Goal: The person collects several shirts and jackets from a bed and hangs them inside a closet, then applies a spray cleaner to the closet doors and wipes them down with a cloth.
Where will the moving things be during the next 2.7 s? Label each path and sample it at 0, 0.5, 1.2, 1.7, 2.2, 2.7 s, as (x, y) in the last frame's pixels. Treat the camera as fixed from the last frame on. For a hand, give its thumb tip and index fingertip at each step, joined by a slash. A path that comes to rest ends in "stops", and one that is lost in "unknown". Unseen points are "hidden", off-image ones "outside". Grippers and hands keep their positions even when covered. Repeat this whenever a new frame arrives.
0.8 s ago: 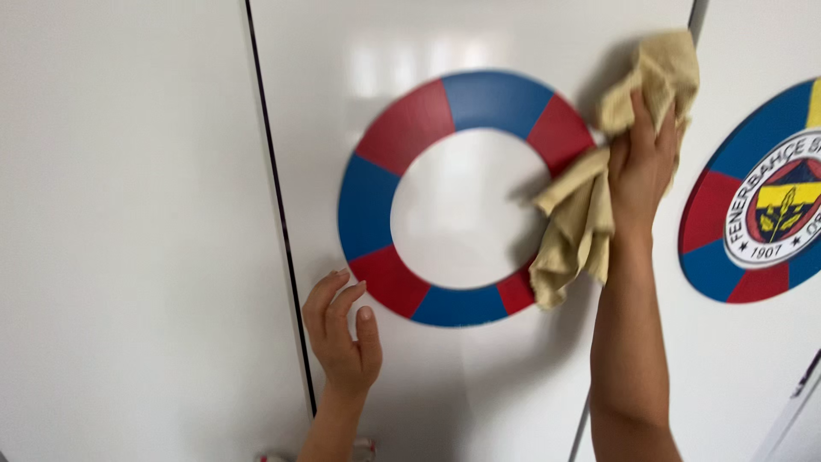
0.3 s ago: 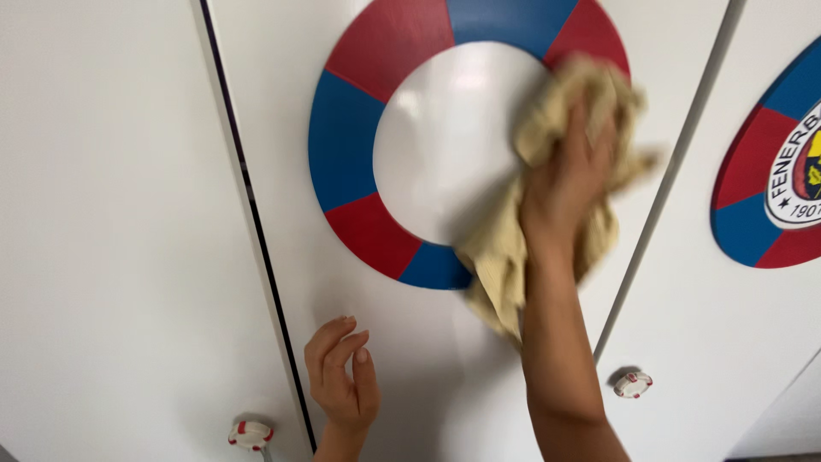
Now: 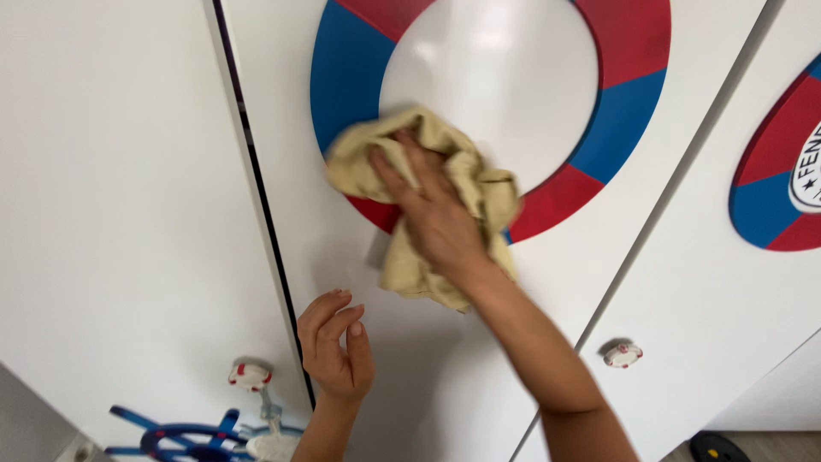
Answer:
yellow cleaning cloth: (426, 203) (487, 248) (449, 288) (307, 266) (257, 148) (260, 346)
left hand: (353, 319)/(360, 309) (377, 334)/(381, 327) (380, 366)/(382, 359) (251, 372)/(236, 344) (219, 383)/(217, 363) (208, 380)/(205, 362)
right hand: (427, 200)/(378, 159) (444, 210)/(451, 171) (414, 251)/(413, 232) (276, 280)/(263, 254) (219, 226)/(199, 191) (247, 330)/(237, 290)

